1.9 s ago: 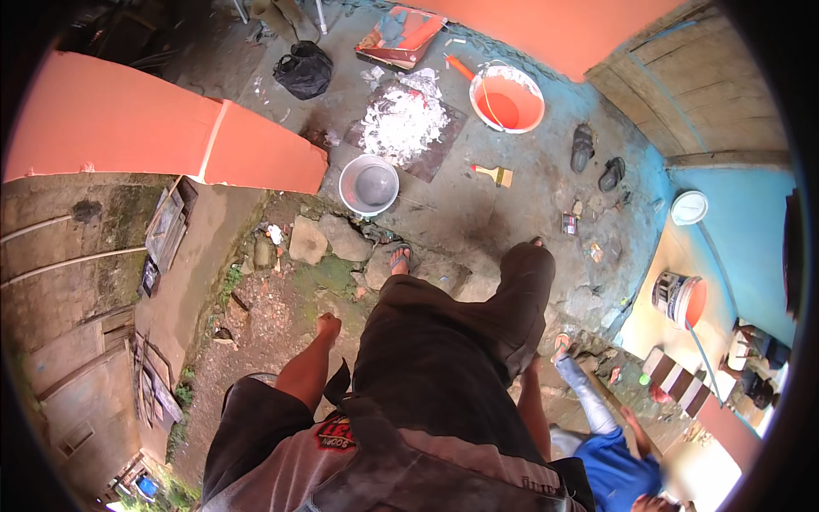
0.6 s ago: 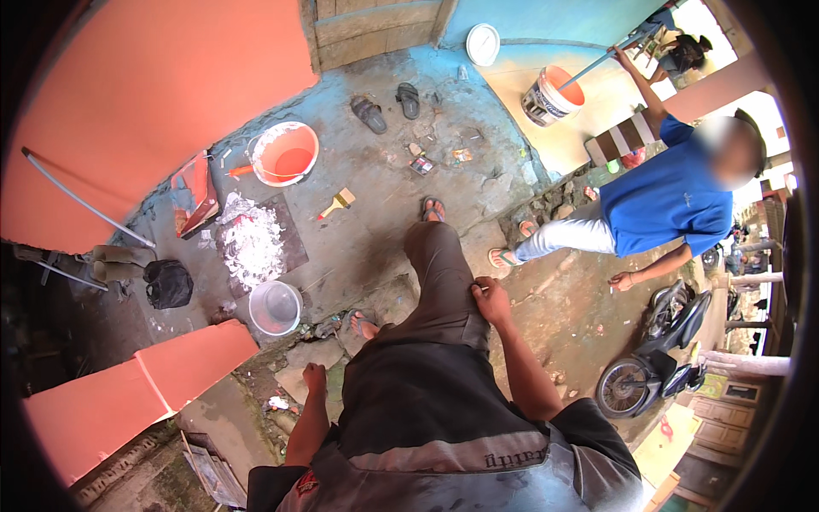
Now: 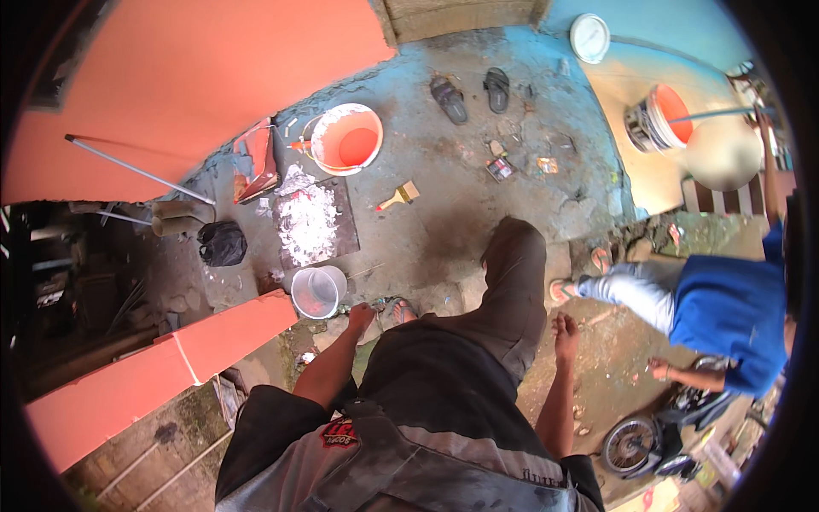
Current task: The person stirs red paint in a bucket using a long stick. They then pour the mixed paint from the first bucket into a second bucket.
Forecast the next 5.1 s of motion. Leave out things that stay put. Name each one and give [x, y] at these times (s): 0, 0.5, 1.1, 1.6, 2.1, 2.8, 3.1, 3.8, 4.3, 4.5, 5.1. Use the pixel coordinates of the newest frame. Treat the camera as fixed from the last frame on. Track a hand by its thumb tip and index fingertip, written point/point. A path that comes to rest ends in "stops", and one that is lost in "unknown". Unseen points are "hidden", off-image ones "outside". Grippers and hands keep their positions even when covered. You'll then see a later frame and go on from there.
long light-blue stirring stick: [712, 114] [712, 114] [712, 114] [712, 114] [712, 114] [712, 114] [712, 114] [731, 131] [737, 134] [734, 129] [737, 144]
left hand: [372, 311]/[370, 314] [437, 250]/[431, 241] [386, 181]/[362, 175] [387, 188]/[367, 181] [388, 234]/[384, 234] [471, 164]/[471, 167] [575, 112]/[571, 112] [720, 132]/[718, 119] [712, 129]/[709, 129] [710, 121]/[707, 122] [715, 149]/[712, 145]
right hand: [559, 317]/[556, 315] [607, 328]/[603, 326] [649, 315]/[645, 312] [644, 287]/[641, 284] [621, 305]/[618, 302] [699, 215]/[694, 214] [753, 152]/[753, 157] [760, 116]/[763, 121] unknown

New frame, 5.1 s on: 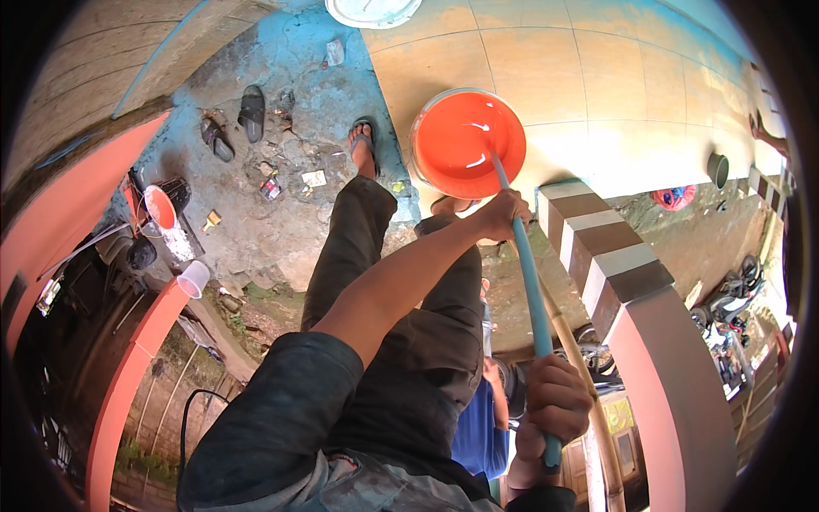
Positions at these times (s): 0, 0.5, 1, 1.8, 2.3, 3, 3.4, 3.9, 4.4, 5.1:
long light-blue stirring stick: [531, 282] [523, 287] [546, 274] [517, 277] [543, 291] [533, 272] [530, 302] [539, 273] [525, 304] [540, 305]
left hand: [523, 230]/[514, 225] [497, 244]/[495, 241] [534, 199]/[519, 196] [489, 213]/[482, 209] [520, 239]/[518, 231] [514, 203]/[505, 199] [500, 249]/[498, 241] [518, 206]/[509, 201] [490, 251]/[487, 242] [510, 252]/[509, 243]
right hand: [525, 415]/[541, 415] [594, 444]/[585, 440] [572, 425]/[569, 423] [585, 432]/[573, 429] [592, 445]/[581, 440] [578, 434]/[568, 430] [582, 444]/[573, 442] [585, 435]/[570, 432] [596, 435]/[583, 436] [592, 446]/[579, 447]

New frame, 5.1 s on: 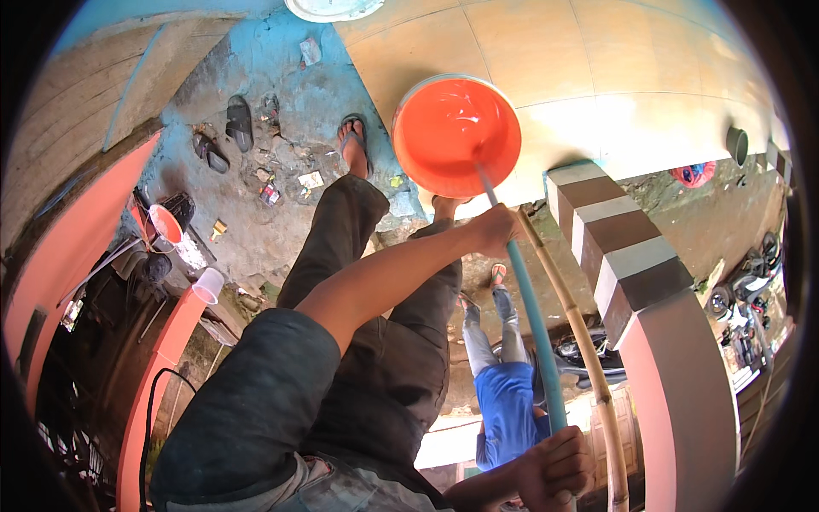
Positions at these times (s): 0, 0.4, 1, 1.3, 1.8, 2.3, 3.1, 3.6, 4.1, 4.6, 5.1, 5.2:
long light-blue stirring stick: [536, 317] [513, 286] [507, 315] [529, 284] [505, 316] [534, 308] [528, 310] [517, 288] [515, 320] [549, 295] [517, 272] [532, 256]
left hand: [507, 254]/[505, 244] [483, 210]/[476, 206] [473, 247]/[467, 242] [509, 204]/[501, 200] [474, 242]/[467, 236] [516, 244]/[511, 236] [514, 243]/[508, 236] [496, 204]/[489, 200] [482, 248]/[475, 242] [531, 224]/[523, 217] [491, 204]/[483, 198] [511, 201]/[505, 192]
right hand: [558, 496]/[549, 490] [552, 475]/[542, 464] [558, 491]/[542, 478] [539, 488]/[528, 472] [553, 489]/[543, 479] [548, 492]/[540, 484] [533, 490]/[531, 484] [537, 466]/[531, 458] [562, 489]/[557, 479] [554, 489]/[551, 480] [565, 482]/[551, 469] [568, 484]/[551, 468]

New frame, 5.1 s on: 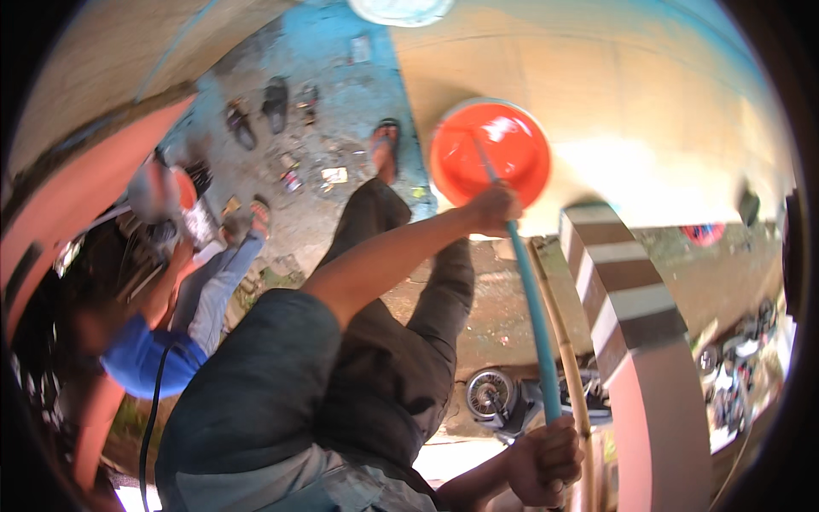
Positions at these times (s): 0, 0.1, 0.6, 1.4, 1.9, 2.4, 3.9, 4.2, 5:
long light-blue stirring stick: [532, 294] [548, 282] [526, 309] [532, 304] [562, 284] [537, 286] [535, 320] [555, 288] [557, 287]
left hand: [513, 229]/[506, 221] [532, 229]/[527, 220] [508, 274]/[506, 267] [514, 278]/[514, 271] [556, 249]/[552, 242] [511, 249]/[512, 243] [510, 269]/[507, 263] [542, 237]/[536, 232] [535, 237]/[533, 234]
right hand: [556, 496]/[543, 484] [558, 498]/[543, 483] outside/[560, 495] [591, 509]/[572, 485] outside/[554, 490] [601, 489]/[578, 474] [590, 505]/[567, 486] [563, 464]/[548, 465] [593, 491]/[572, 475]

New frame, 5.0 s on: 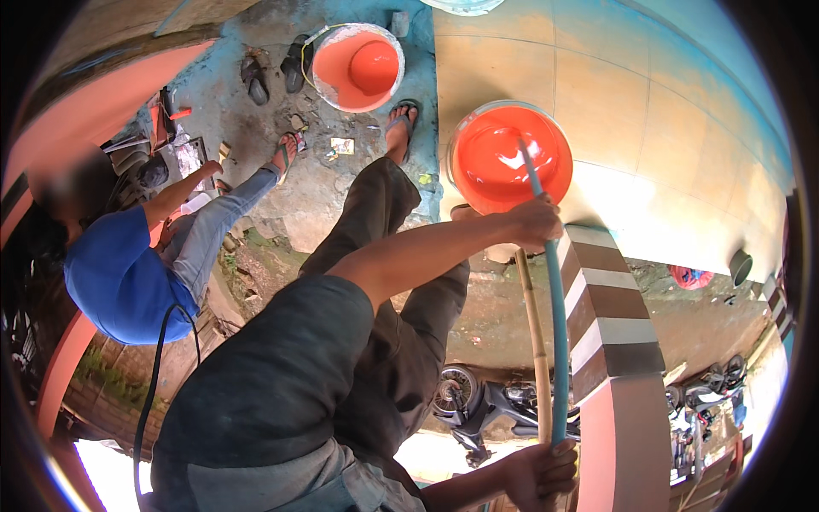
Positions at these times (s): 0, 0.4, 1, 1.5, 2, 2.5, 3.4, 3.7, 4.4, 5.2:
long light-blue stirring stick: [558, 298] [544, 328] [558, 294] [533, 322] [547, 286] [541, 327] [552, 308] [533, 317] [546, 318] [527, 323]
left hand: [540, 245]/[539, 242] [527, 280]/[528, 274] [548, 248]/[545, 241] [513, 280]/[513, 274] [537, 247]/[537, 242] [523, 284]/[525, 278] [545, 269]/[544, 263] [509, 275]/[510, 270] [540, 276]/[540, 271] [535, 244]/[529, 238]
right hand: [567, 503]/[549, 485] outside/[537, 500] [559, 502]/[540, 487] outside/[551, 490] [554, 505]/[533, 484] [561, 507]/[545, 491] [540, 509]/[525, 499] [574, 510]/[557, 485] [540, 493]/[522, 493] [505, 449]/[492, 467]

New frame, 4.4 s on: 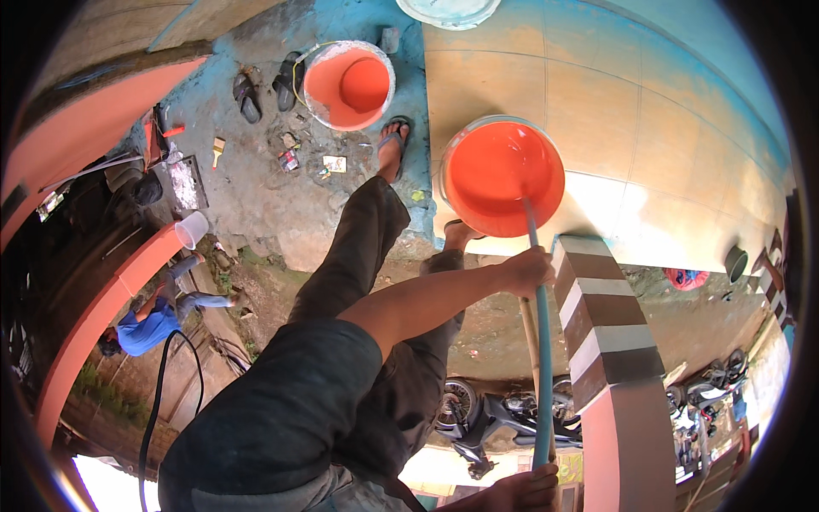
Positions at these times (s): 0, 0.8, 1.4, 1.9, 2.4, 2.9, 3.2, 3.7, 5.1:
long light-blue stirring stick: [544, 333] [525, 339] [529, 339] [541, 350] [538, 337] [519, 358] [541, 327] [523, 354] [532, 348]
left hand: [536, 290]/[536, 285] [531, 258]/[525, 253] [503, 257]/[498, 251] [534, 282]/[529, 274] [520, 257]/[517, 253] [498, 288]/[496, 281] [525, 255]/[522, 250] [498, 288]/[498, 283] [517, 289]/[516, 283]
right hand: [543, 506]/[524, 506] [506, 465]/[493, 483] [560, 483]/[541, 476] outside [547, 509]/[533, 504] [540, 511]/[526, 508] [545, 504]/[532, 498] [549, 511]/[536, 507] outside/[520, 511]

